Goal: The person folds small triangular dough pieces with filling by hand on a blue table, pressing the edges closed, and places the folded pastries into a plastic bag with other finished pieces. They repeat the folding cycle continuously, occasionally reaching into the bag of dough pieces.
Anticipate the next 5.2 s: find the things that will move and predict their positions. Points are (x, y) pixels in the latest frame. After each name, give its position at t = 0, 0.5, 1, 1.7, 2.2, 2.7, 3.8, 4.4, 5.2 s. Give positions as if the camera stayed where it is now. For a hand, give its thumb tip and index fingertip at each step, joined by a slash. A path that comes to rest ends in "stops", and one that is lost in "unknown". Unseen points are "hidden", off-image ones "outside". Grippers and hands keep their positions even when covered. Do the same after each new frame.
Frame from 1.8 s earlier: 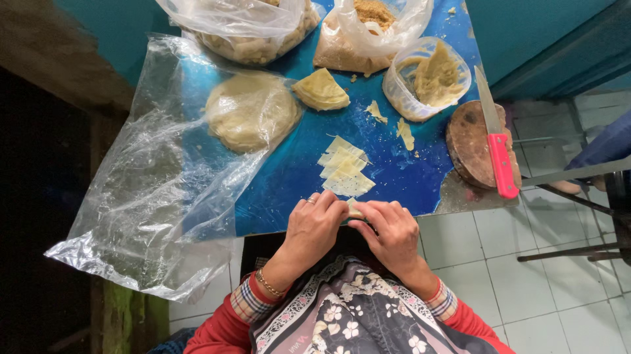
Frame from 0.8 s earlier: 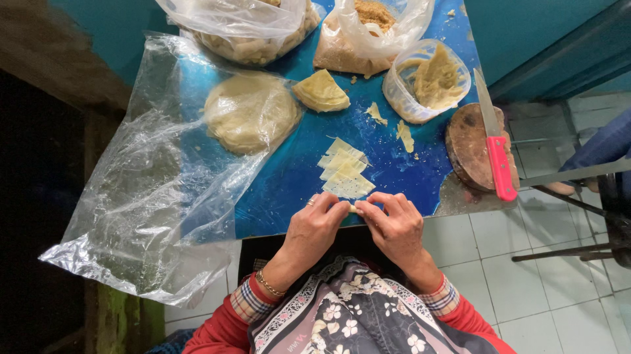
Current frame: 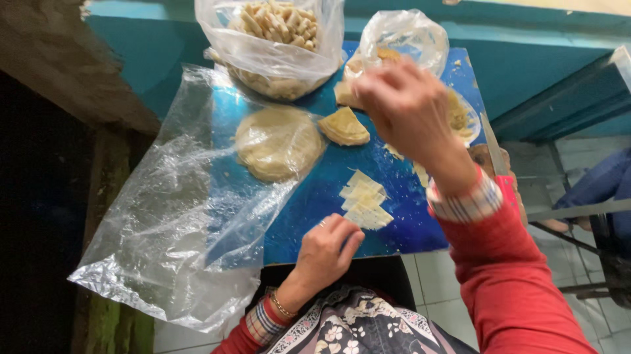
small plastic spoon: hidden hidden (389, 70) (418, 68) (370, 199) (373, 209) hidden hidden hidden
left hand: (360, 233)/(355, 234) (363, 241)/(358, 242) (360, 240)/(355, 243) (359, 236)/(354, 237) (352, 226)/(359, 210) (356, 230)/(363, 213) (346, 219)/(341, 213) (342, 216)/(337, 212) (341, 221)/(336, 220)
right hand: (363, 93)/(366, 93) (420, 22)/(422, 21) (394, 75)/(400, 71) (430, 63)/(428, 62) (388, 201)/(386, 197) (387, 212)/(383, 203) (400, 70)/(404, 68) (380, 218)/(384, 213) (372, 224)/(376, 218)

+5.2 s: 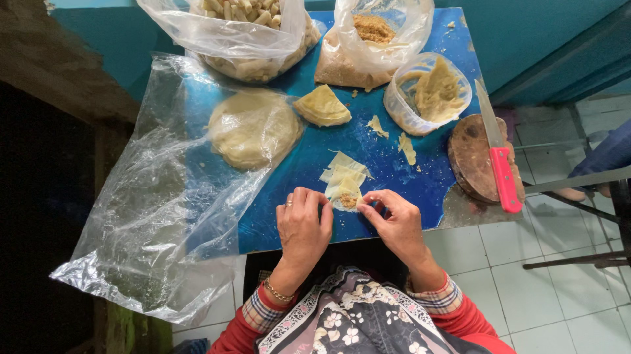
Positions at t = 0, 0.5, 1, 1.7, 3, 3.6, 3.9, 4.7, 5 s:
left hand: (329, 204)/(323, 204) (345, 206)/(344, 199) (344, 208)/(345, 202) (345, 213)/(349, 204) (348, 222)/(348, 214) (346, 213)/(347, 211) (345, 210)/(345, 207) (349, 211)/(346, 212) (347, 214)/(344, 216)
right hand: (361, 206)/(366, 199) (353, 208)/(358, 198) (357, 209)/(358, 201) (356, 215)/(356, 202) (358, 219)/(359, 210) (359, 212)/(362, 206) (358, 214)/(358, 209) (360, 207)/(362, 202) (356, 220)/(358, 215)

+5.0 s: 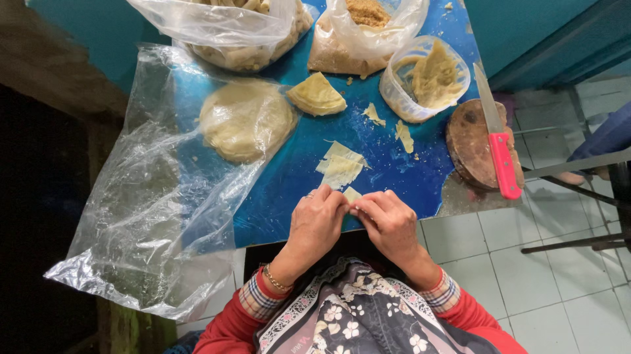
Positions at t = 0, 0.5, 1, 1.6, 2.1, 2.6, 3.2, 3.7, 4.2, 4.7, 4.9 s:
thin triangular dough wrapper: (352, 198) (352, 198) (350, 209) (354, 207) (354, 206) (355, 211) (355, 209) (353, 206) (354, 210) (348, 205) (347, 204)
left hand: (345, 204)/(342, 207) (346, 205)/(344, 203) (344, 217)/(339, 216) (350, 214)/(345, 212) (352, 213)/(346, 211) (350, 214)/(344, 214) (350, 213)/(344, 212) (349, 213)/(344, 211) (349, 213)/(345, 212) (345, 208)/(344, 207) (340, 213)/(338, 205)
right hand: (354, 210)/(356, 205) (359, 206)/(361, 200) (359, 216)/(361, 210) (422, 121)/(428, 104) (420, 111)/(426, 104) (378, 200)/(348, 196) (374, 198)/(346, 195) (422, 113)/(427, 105) (381, 201)/(347, 200) (355, 213)/(357, 205) (356, 205)/(356, 199)

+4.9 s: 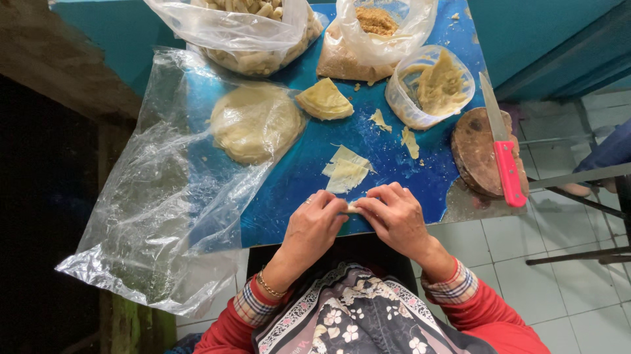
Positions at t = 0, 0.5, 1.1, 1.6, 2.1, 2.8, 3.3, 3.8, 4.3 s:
small plastic spoon: hidden hidden hidden hidden hidden hidden hidden (398, 24) (359, 163)
left hand: (344, 217)/(343, 209) (333, 202)/(335, 192) (344, 204)/(342, 193) (340, 203)/(337, 194) (337, 197)/(338, 178) (337, 189)/(337, 175) (339, 191)/(338, 177) (340, 193)/(337, 183) (334, 191)/(337, 177)
right hand: (360, 210)/(360, 203) (358, 203)/(351, 182) (331, 76)/(323, 59) (431, 130)/(434, 114) (398, 148)/(387, 137) (378, 155)/(351, 146) (394, 41)/(402, 34) (416, 19)/(415, 24) (381, 157)/(383, 155)

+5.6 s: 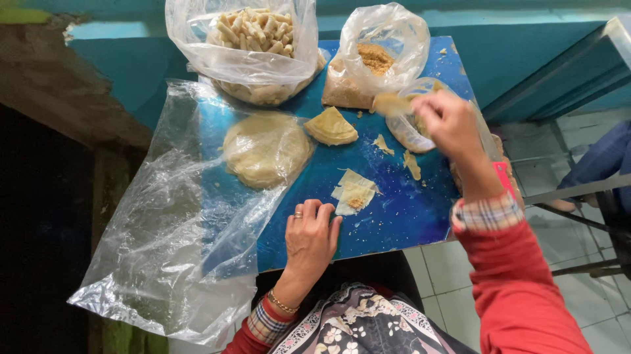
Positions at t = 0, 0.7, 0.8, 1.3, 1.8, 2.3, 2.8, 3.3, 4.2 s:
thin triangular dough wrapper: (354, 199) (355, 198) (355, 198) (355, 206) (348, 197) (351, 214) (349, 214) (352, 218) (350, 212)
left hand: (339, 219)/(332, 210) (343, 211)/(337, 210) (341, 212)/(336, 211) (351, 215)/(348, 206) (335, 203)/(338, 196) (349, 228)/(346, 224) (345, 224)/(343, 220) (346, 226)/(346, 223) (345, 216)/(341, 216)
right hand: (422, 108)/(418, 107) (371, 195)/(376, 190) (368, 194)/(372, 190) (359, 210)/(360, 198) (355, 204)/(353, 198) (353, 222)/(357, 218) (355, 226)/(353, 220) (355, 215)/(357, 205) (356, 226)/(352, 217)

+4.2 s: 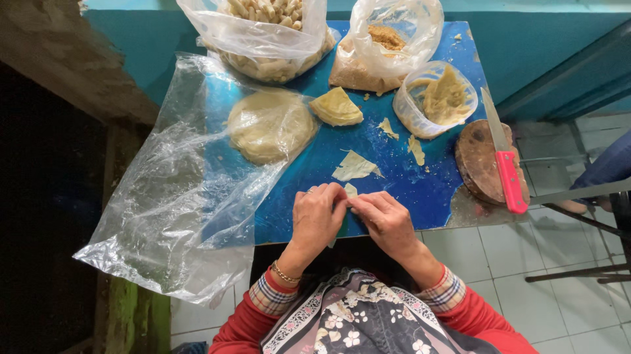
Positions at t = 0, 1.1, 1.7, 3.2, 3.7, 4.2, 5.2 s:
left hand: (346, 199)/(342, 199) (349, 212)/(346, 210) (345, 205)/(347, 202) (350, 199)/(346, 201) (344, 195)/(344, 203) (358, 210)/(354, 183) (351, 207)/(348, 187)
right hand: (356, 210)/(353, 201) (356, 210)/(358, 205) (363, 210)/(358, 197) (356, 207)/(356, 197) (351, 195)/(352, 187) unknown

